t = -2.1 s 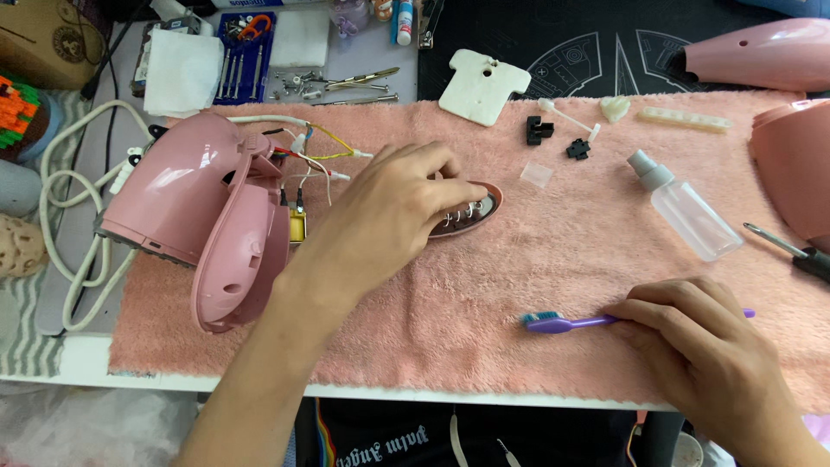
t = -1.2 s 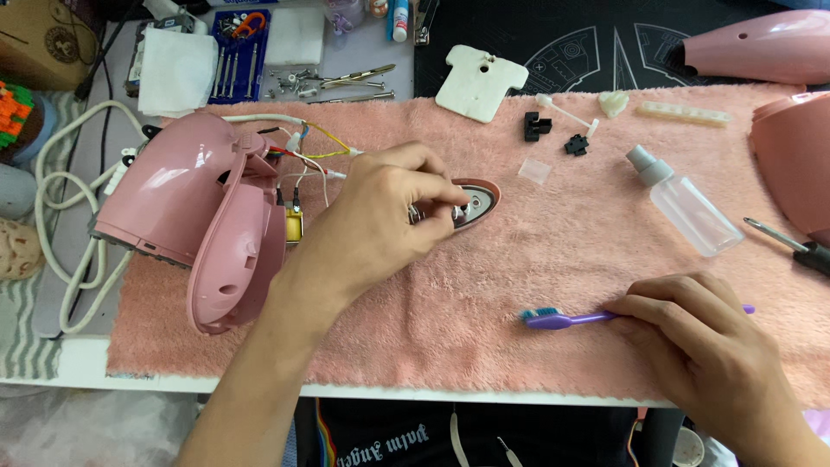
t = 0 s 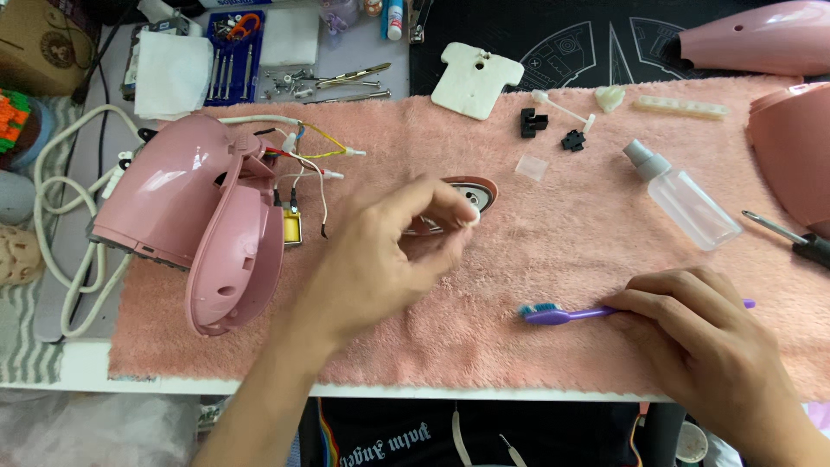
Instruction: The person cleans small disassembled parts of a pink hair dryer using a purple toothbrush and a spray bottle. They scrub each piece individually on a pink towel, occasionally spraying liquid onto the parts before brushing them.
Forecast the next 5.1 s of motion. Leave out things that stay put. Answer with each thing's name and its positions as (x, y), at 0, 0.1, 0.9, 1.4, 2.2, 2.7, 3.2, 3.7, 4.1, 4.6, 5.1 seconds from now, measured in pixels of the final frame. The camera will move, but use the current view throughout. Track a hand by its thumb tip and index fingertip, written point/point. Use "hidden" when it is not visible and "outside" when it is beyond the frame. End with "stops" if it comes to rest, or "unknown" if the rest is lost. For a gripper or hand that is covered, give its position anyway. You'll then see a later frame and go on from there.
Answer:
purple toothbrush: (622, 309) (627, 312) (663, 307) (632, 312) (631, 308) (685, 286) (662, 288) (662, 288) (662, 288) (666, 298) (630, 294)
clear spray bottle: (682, 197) (682, 197) (682, 197) (682, 197) (682, 197) (682, 197) (703, 170) (606, 330) (646, 210) (677, 225) (677, 225)
small round white plastic part: (472, 218) (490, 250) (543, 299) (543, 301) (542, 301) (545, 301) (543, 293) stops
left hand: (470, 242)/(472, 229) (487, 278)/(489, 270) (562, 317)/(560, 256) (538, 326)/(565, 238) (539, 331)/(562, 241) (540, 324)/(568, 242) (553, 325)/(553, 233) (487, 300)/(523, 241) (520, 323)/(547, 247) (545, 316)/(546, 238) (542, 315)/(543, 232)
right hand: (625, 314)/(608, 300) (634, 324)/(609, 303) (653, 311)/(650, 296) (606, 316)/(599, 303) (613, 322)/(600, 306) (655, 285)/(647, 266) (690, 195)/(698, 127) (577, 338)/(558, 290) (643, 242)/(640, 181) (663, 300)/(645, 284) (617, 297)/(589, 284)

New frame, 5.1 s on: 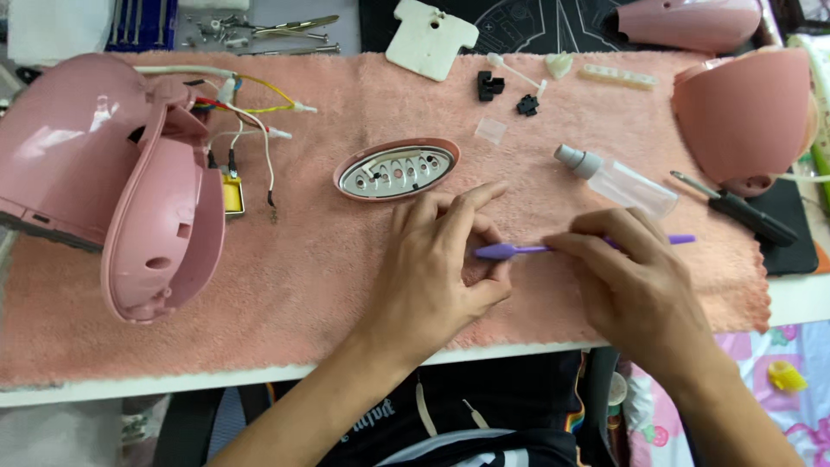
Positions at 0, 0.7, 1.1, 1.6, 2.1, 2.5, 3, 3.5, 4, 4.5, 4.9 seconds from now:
purple toothbrush: (584, 245) (590, 252) (581, 248) (607, 237) (606, 239) (585, 248) (586, 245) (587, 241) (588, 245) (666, 223) (638, 233)
left hand: (504, 272)/(506, 187) (502, 273)/(516, 192) (504, 266)/(521, 193) (502, 272)/(520, 195) (512, 286)/(520, 196) (507, 279)/(523, 198) (504, 274)/(525, 199) (504, 274)/(528, 201) (505, 271)/(528, 207) (525, 265)/(517, 249) (507, 265)/(501, 245)
right hand: (572, 249)/(545, 239) (589, 252)/(558, 251) (559, 251)/(543, 245) (583, 244)/(568, 231) (578, 246)/(565, 237) (551, 255)/(544, 247) (544, 254)/(540, 247) (545, 249)/(541, 242) (545, 253)/(540, 245) (648, 216)/(638, 211) (606, 235)/(600, 225)

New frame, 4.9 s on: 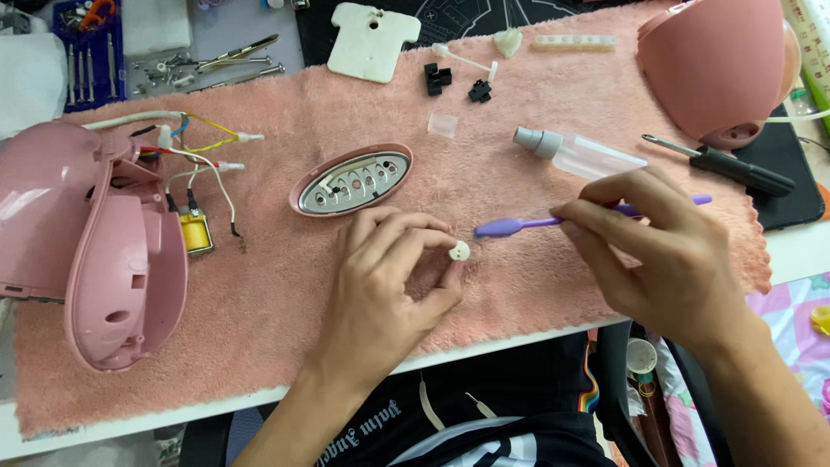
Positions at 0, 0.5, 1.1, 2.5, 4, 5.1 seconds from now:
purple toothbrush: (593, 215) (576, 219) (564, 227) (559, 250) (538, 244) (530, 256)
clear spray bottle: (581, 154) (581, 154) (546, 260) (585, 147) stops
small round white plastic part: (459, 250) (452, 253) (431, 264) (443, 258) (450, 258) (453, 257)
left hand: (465, 266)/(456, 246) (452, 266)/(449, 248) (374, 260)/(396, 198) (449, 272)/(438, 251) (451, 274)/(441, 245) (451, 282)/(444, 253)
right hand: (564, 220)/(556, 211) (570, 216)/(570, 183) (510, 286)/(493, 221) (553, 253)/(540, 242) (523, 254)/(517, 246) (523, 271)/(512, 262)

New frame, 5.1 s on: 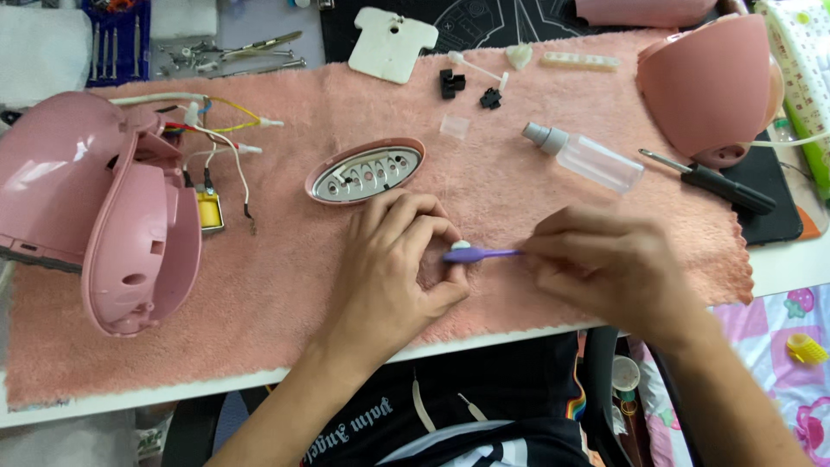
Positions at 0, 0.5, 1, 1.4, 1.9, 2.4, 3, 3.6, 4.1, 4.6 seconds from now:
purple toothbrush: (534, 250) (533, 250) (567, 217) (533, 228) (535, 231) (533, 227) (545, 230) stops
small round white plastic part: (460, 248) (461, 248) (460, 232) (501, 75) (487, 61) stops
clear plastic bottle cap: (454, 126) (454, 126) (454, 126) (454, 126) (454, 126) (451, 121) (505, 36) outside stops
left hand: (457, 271)/(453, 243) (459, 274)/(453, 242) (463, 245)/(457, 223) (507, 85)/(499, 65) (489, 56)/(492, 34) (457, 140)/(464, 115) (492, 229)/(501, 164) (330, 202)/(321, 152) (348, 207)/(333, 144) (343, 205)/(331, 147)
right hand: (527, 264)/(517, 255) (525, 266)/(515, 252) (570, 223)/(563, 212) (553, 230)/(540, 214) (558, 235)/(546, 216) (544, 235)/(537, 213) (578, 118)/(578, 106) outside (406, 168)/(409, 164) (391, 172)/(393, 186)

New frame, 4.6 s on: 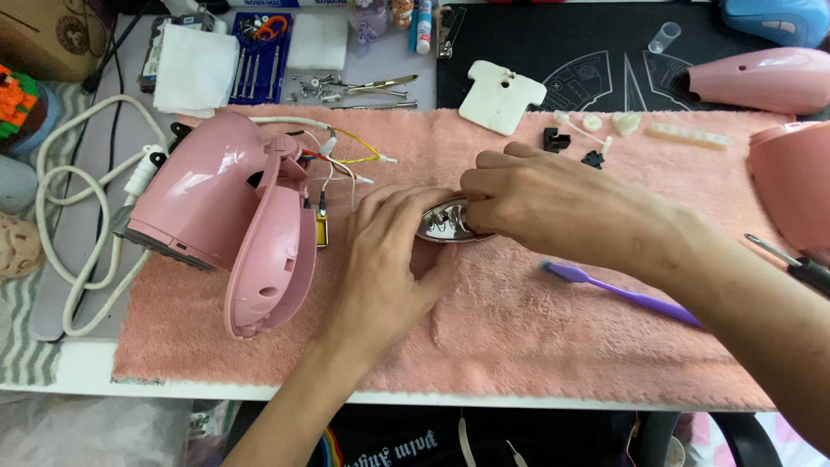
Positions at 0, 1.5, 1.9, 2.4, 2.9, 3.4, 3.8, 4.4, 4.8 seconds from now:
left hand: (450, 247)/(452, 194) (548, 315)/(553, 301) (528, 305)/(536, 287) (479, 223)/(476, 200) (502, 210)/(493, 208) (565, 281)/(561, 278) (540, 298)/(547, 296) (541, 296)/(554, 274) (534, 306)/(546, 282)
right hand: (491, 218)/(490, 232) (612, 314)/(609, 308) (570, 303)/(555, 283) (623, 276)/(630, 269) (691, 151)/(690, 165) (677, 103)/(671, 108) (663, 238)/(668, 235) (596, 302)/(586, 287) (564, 305)/(541, 285)

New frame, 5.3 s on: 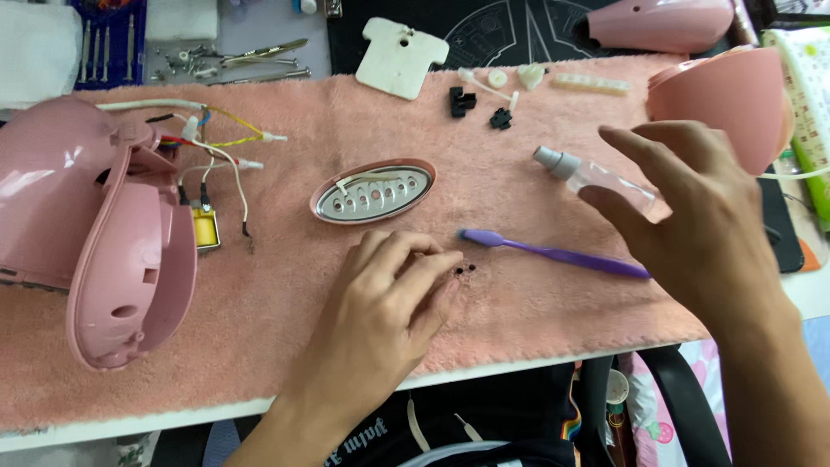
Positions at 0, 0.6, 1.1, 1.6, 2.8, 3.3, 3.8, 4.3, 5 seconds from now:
clear spray bottle: (600, 182) (562, 298) (515, 295) (506, 283) (604, 332) (586, 339) (579, 341) (507, 302) (502, 310)
left hand: (452, 289)/(464, 258) (428, 289)/(476, 232) (464, 307)/(471, 225) (474, 312)/(460, 223) (415, 358)/(407, 356) (445, 277)/(437, 275) (418, 322)/(414, 313) (425, 335)/(438, 279) (433, 312)/(444, 237)
right hand: (588, 192)/(606, 131) (535, 321)/(524, 253) (491, 311)/(469, 256) (487, 302)/(475, 242) (559, 324)/(565, 268) (547, 339)/(548, 280) (537, 344)/(545, 304) (478, 314)/(483, 270) (474, 319)/(461, 271)

